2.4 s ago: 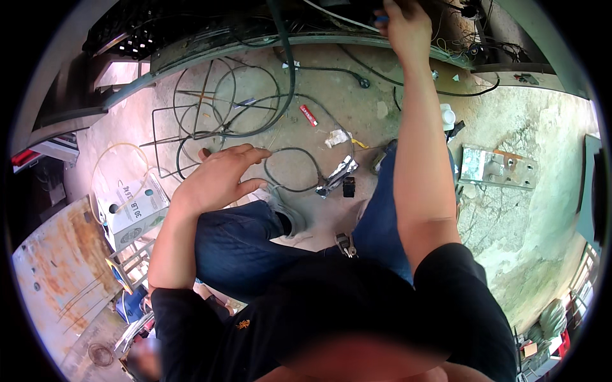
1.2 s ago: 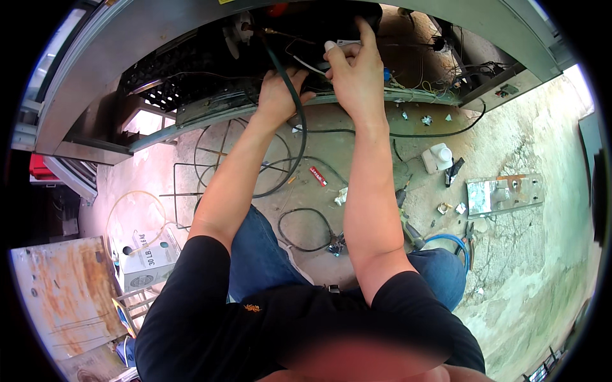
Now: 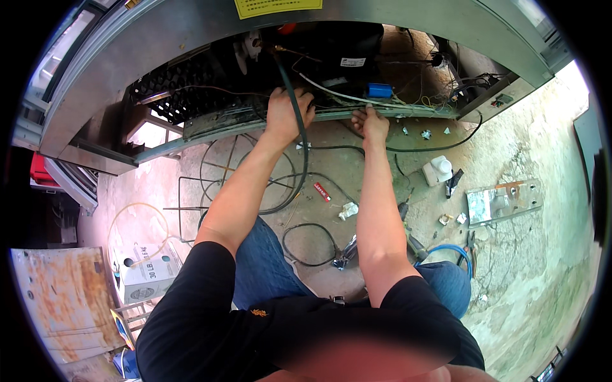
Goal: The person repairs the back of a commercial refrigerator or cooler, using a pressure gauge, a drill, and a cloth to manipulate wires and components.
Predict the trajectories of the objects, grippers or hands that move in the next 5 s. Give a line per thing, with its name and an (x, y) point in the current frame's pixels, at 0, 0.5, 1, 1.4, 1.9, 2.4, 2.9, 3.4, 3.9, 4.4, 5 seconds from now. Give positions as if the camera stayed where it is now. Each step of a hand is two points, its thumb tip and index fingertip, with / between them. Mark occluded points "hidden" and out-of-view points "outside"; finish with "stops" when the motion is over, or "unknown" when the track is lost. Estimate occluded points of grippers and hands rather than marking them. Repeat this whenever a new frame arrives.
left hand: (312, 108)/(309, 99) (310, 110)/(308, 99) (307, 108)/(307, 96) (305, 107)/(305, 94) (303, 107)/(302, 95) (273, 99)/(273, 92) (277, 95)/(276, 91) (276, 92)/(276, 90) (289, 94)/(290, 91) (288, 85)/(290, 83) (287, 90)/(289, 88)
right hand: (369, 104)/(360, 109) (369, 104)/(361, 109) (369, 102)/(359, 106) (369, 100)/(360, 103) (366, 98)/(356, 101) (364, 98)/(355, 100) (327, 102)/(328, 98) (307, 99)/(308, 90) (308, 94)/(308, 89) (305, 86)/(305, 81) (304, 87)/(301, 84)

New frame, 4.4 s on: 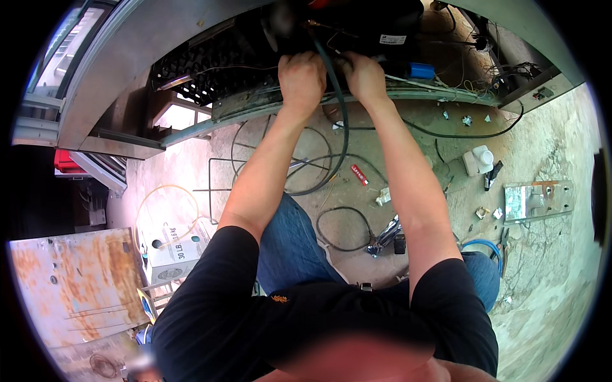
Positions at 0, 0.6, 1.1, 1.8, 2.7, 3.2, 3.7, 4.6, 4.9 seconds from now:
left hand: (324, 63)/(325, 60) (322, 68)/(324, 65) (307, 65)/(311, 64) (317, 68)/(317, 69) (348, 73)/(346, 45) (349, 83)/(338, 62) (350, 83)/(335, 67) (344, 79)/(340, 53) (322, 79)/(320, 60)
right hand: (342, 63)/(341, 58) (341, 65)/(337, 62) (339, 60)/(338, 51) (333, 57)/(332, 62) (380, 76)/(389, 71) (377, 78)/(388, 79) (366, 78)/(380, 75) (357, 73)/(370, 63) (355, 67)/(365, 60)

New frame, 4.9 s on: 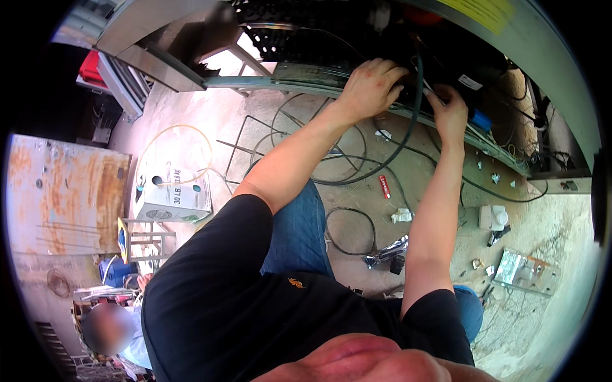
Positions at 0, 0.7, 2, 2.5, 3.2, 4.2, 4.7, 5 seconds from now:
left hand: (399, 88)/(406, 71) (241, 18)/(240, 18) (253, 17)/(252, 10) (255, 14)/(253, 9) (254, 18)/(250, 10) (372, 104)/(368, 96) (392, 102)/(386, 94) (400, 99)/(397, 90)
right hand: (428, 90)/(437, 88) (424, 96)/(431, 94) (419, 98)/(428, 98) (417, 102)/(428, 101) (418, 105)/(427, 103) (425, 96)/(426, 94) (422, 101)/(424, 94) (424, 101)/(424, 98)

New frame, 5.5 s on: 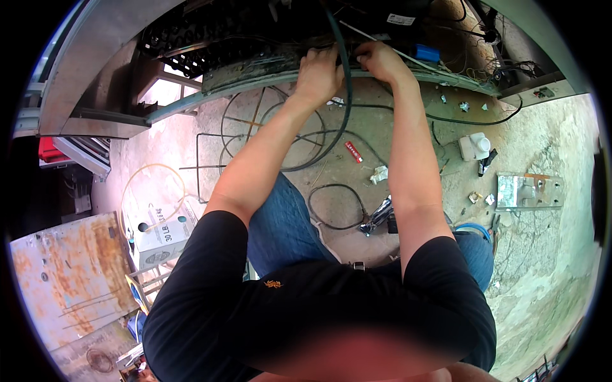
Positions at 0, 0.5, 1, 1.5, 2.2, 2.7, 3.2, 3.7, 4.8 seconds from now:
left hand: (344, 67)/(338, 46) (335, 55)/(330, 40) (332, 57)/(328, 42) (335, 56)/(330, 43) (338, 63)/(339, 40) (338, 63)/(337, 39) (338, 63)/(336, 39) (341, 61)/(338, 36) (335, 55)/(334, 36)
right hand: (357, 57)/(356, 53) (382, 53)/(383, 47) (366, 51)/(375, 47) (370, 51)/(379, 50) (380, 47)/(385, 41) (361, 50)/(377, 36) (363, 44)/(371, 34) (368, 43)/(377, 34) (447, 70)/(446, 69)

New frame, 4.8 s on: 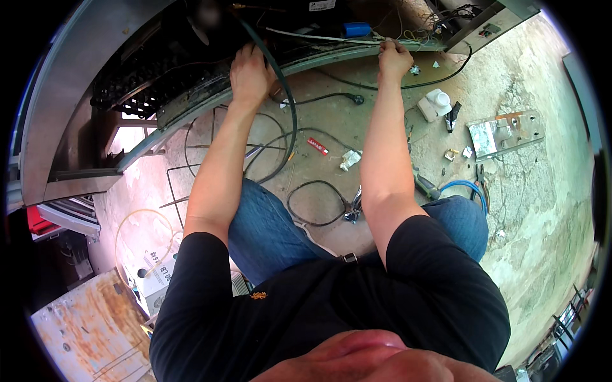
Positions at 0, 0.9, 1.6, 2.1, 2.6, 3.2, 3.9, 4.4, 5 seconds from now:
left hand: (271, 58)/(264, 41) (253, 63)/(254, 57) (248, 69)/(249, 63) (255, 65)/(254, 58) (255, 67)/(246, 69) (254, 68)/(244, 70) (258, 64)/(251, 59) (258, 67)/(251, 58) (264, 69)/(256, 62)
right hand: (385, 40)/(385, 39) (287, 59)/(284, 52) (284, 62)/(280, 56) (286, 61)/(286, 54) (281, 65)/(276, 59) (282, 63)/(277, 59) outside (408, 5)/(418, 3) (360, 36)/(363, 38)

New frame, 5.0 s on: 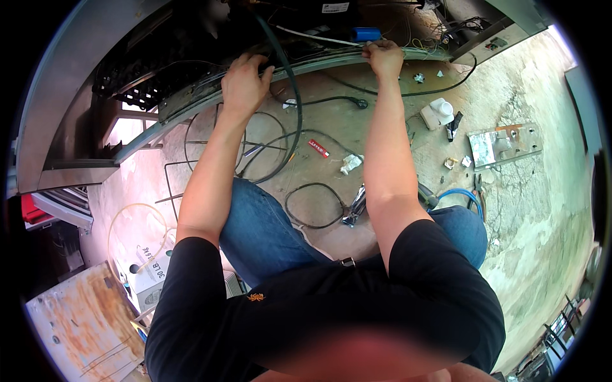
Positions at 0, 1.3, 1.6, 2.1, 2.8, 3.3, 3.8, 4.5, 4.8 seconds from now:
red lighter: (319, 148) hidden hidden hidden (326, 95) (335, 95) stops
left hand: (271, 68)/(263, 61) (333, 158)/(329, 149) (333, 153)/(329, 143) (333, 151)/(334, 137) (136, 23)/(123, 15) unknown
right hand: (368, 41)/(370, 44) (321, 149)/(325, 145) (322, 149)/(326, 145) (327, 123)/(331, 123) (326, 98)/(330, 102) (332, 97)/(336, 101) stops

